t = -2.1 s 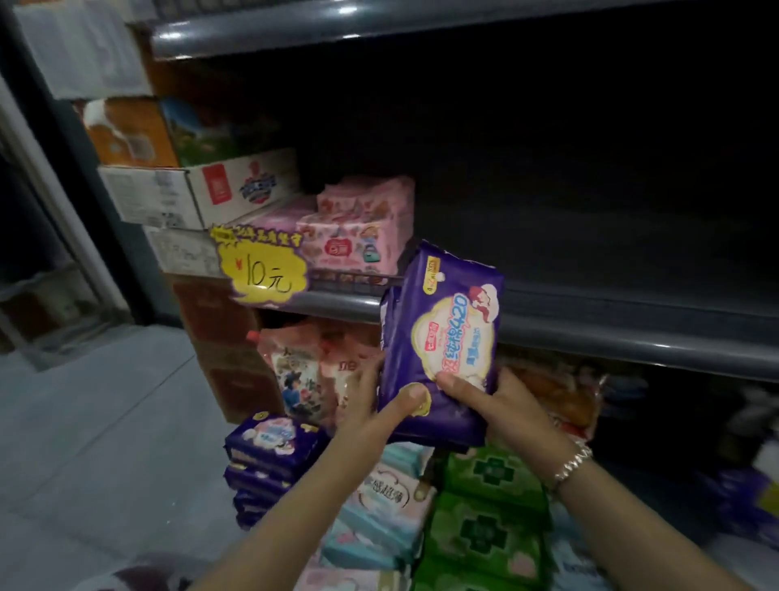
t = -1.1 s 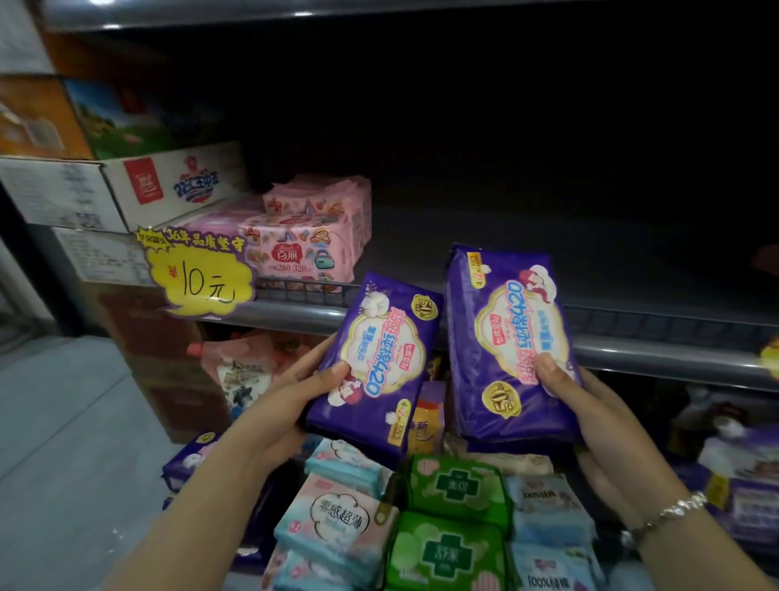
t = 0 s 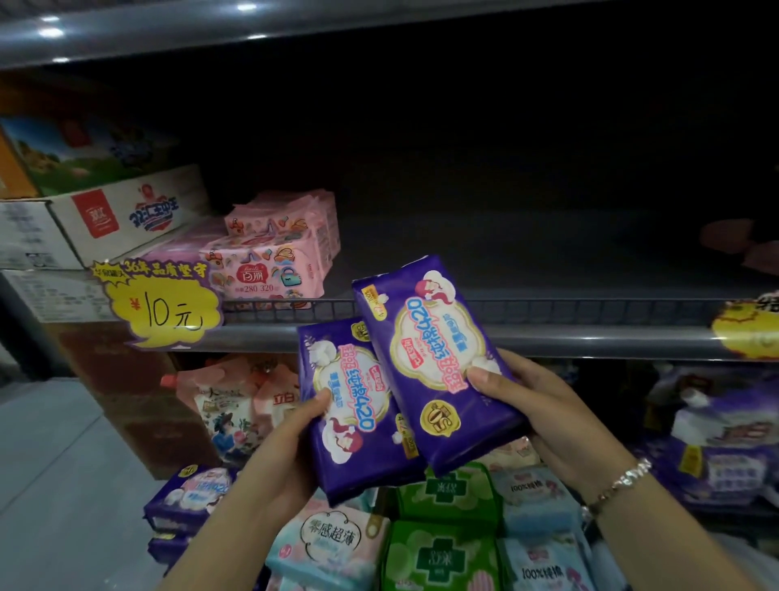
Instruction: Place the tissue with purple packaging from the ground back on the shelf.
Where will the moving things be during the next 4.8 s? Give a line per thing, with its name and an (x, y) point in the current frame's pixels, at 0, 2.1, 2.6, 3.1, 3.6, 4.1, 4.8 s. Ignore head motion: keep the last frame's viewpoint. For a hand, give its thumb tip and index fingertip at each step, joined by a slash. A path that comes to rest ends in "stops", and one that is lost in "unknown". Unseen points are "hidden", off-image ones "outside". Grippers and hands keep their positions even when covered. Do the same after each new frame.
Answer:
purple tissue pack: (438, 359) (424, 469) (425, 429) (400, 388) (410, 219) (428, 236) (406, 265)
purple tissue pack: (359, 406) hidden (416, 537) (351, 425) (355, 255) (425, 265) (409, 223)
right hand: (459, 380)/(462, 352) (407, 359)/(419, 357) (415, 358)/(437, 327) (401, 382)/(392, 389) (416, 206)/(413, 220) (416, 223)/(419, 203) (433, 279)/(421, 226)

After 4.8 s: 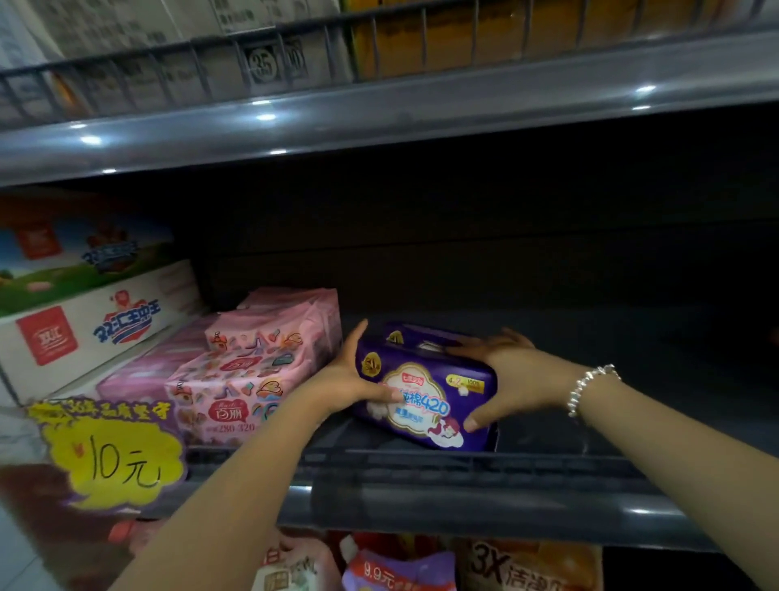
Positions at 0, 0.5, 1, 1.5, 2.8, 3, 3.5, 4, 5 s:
purple tissue pack: (425, 395) (426, 375) (410, 366) (403, 364) hidden hidden hidden hidden (419, 352)
purple tissue pack: (426, 340) (420, 329) (400, 323) (404, 323) hidden hidden hidden hidden (409, 320)
left hand: (402, 401)/(369, 321) (405, 396)/(363, 309) (399, 381)/(350, 318) (380, 378)/(339, 334) outside outside outside outside outside
right hand: (462, 423)/(441, 344) (474, 389)/(449, 332) (445, 387)/(436, 321) (419, 383)/(426, 331) outside outside outside outside outside

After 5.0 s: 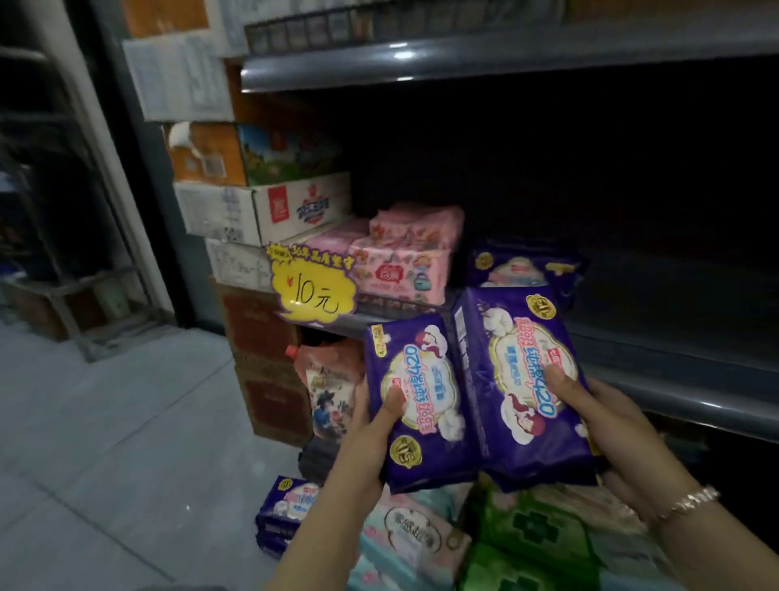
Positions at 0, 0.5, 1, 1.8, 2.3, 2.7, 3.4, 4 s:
purple tissue pack: (523, 273) (523, 273) (523, 273) (523, 273) (523, 273) (523, 273) (523, 273) (522, 250)
purple tissue pack: (527, 378) (611, 358) (675, 336) (679, 322) (635, 310) (574, 273) (541, 289) (512, 290)
purple tissue pack: (420, 400) (462, 371) (526, 266) (533, 290) (527, 286) (527, 286) (527, 286) (522, 253)
left hand: (404, 394)/(393, 375) (457, 364)/(449, 358) (519, 267)/(511, 232) (556, 262)/(558, 248) (586, 283)/(584, 266) (535, 274)/(515, 252) (528, 280)/(495, 229) (582, 281)/(582, 273)
right hand: (543, 374)/(529, 378) (617, 348)/(609, 347) (668, 329)/(672, 336) (680, 318)/(676, 329) (673, 317)/(661, 296) (602, 310)/(633, 271) (582, 308)/(598, 281) (634, 315)/(622, 304)

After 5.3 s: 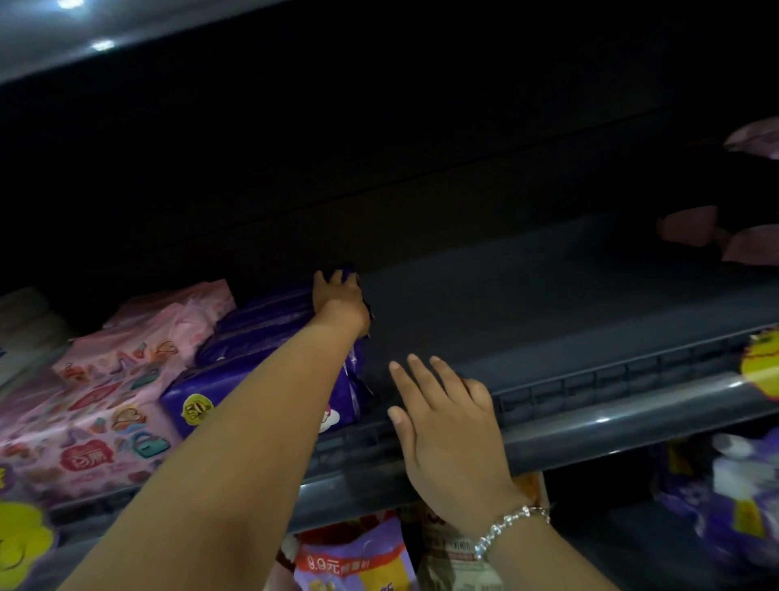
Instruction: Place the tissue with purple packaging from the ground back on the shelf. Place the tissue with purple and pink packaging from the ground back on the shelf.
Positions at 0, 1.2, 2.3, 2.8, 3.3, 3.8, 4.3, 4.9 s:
purple tissue pack: (262, 396) (273, 393) (243, 418) stops
left hand: (361, 321)/(356, 279) (315, 406)/(279, 328) (196, 529)/(194, 467) outside outside outside outside outside
right hand: (400, 404)/(402, 374) (399, 404)/(406, 379) (289, 586)/(287, 493) outside outside outside outside outside

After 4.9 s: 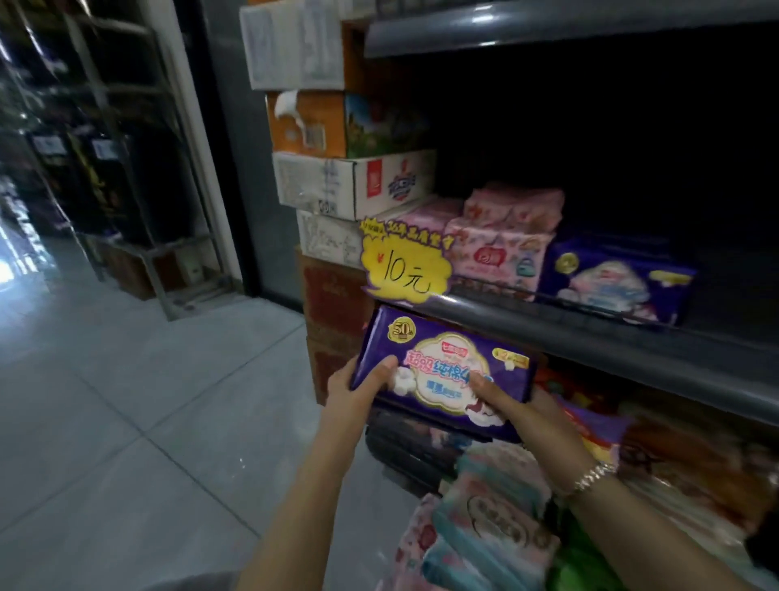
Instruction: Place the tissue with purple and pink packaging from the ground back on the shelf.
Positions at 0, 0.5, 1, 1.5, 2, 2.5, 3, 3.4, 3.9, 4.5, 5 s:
purple tissue pack: (446, 369) (724, 368) outside outside (663, 173) (666, 183) (698, 150) stops
purple tissue pack: (428, 414) (576, 390) (621, 331) (569, 289) (561, 263) (576, 262) (585, 268) (601, 263) (654, 209) (640, 217) (638, 216)
left hand: (404, 359)/(389, 356) (517, 340)/(508, 334) (532, 323)/(525, 308) (498, 284)/(498, 290) (497, 266)/(496, 267) (511, 268)/(518, 265) (520, 268)/(523, 263) (530, 264)/(534, 262) (554, 298)/(542, 263) (557, 340)/(552, 303) (566, 330)/(558, 284)
right hand: (470, 383)/(470, 374) (715, 419)/(657, 415) outside outside (676, 188)/(694, 188) (671, 211)/(689, 207) (695, 231)/(708, 240) (655, 259)/(644, 260) (700, 207)/(721, 192) (686, 213)/(706, 205) (678, 232)/(705, 225)

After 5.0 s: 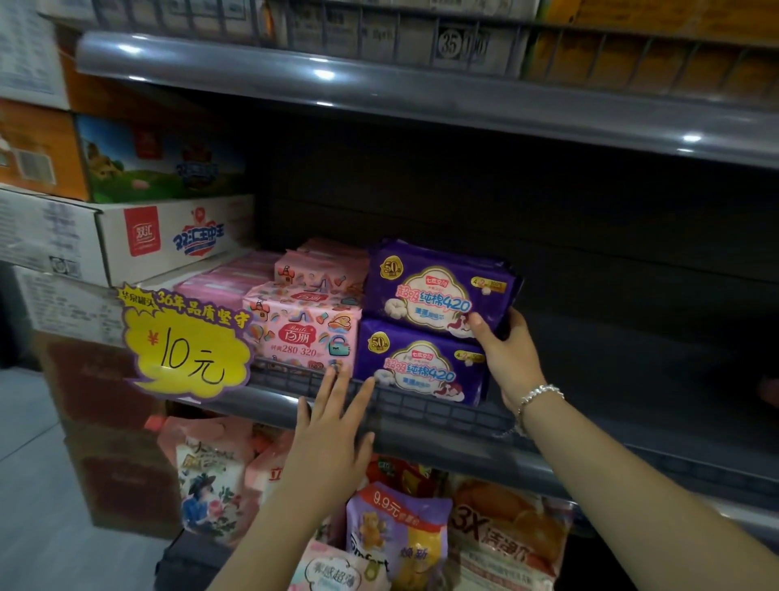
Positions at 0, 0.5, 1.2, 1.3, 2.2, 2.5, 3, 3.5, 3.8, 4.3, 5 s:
left hand: (371, 431)/(366, 369) (364, 471)/(359, 417) outside outside outside outside outside outside outside outside outside
right hand: (470, 311)/(490, 302) (449, 436)/(471, 394) outside outside outside outside outside outside outside outside outside/(143, 507)

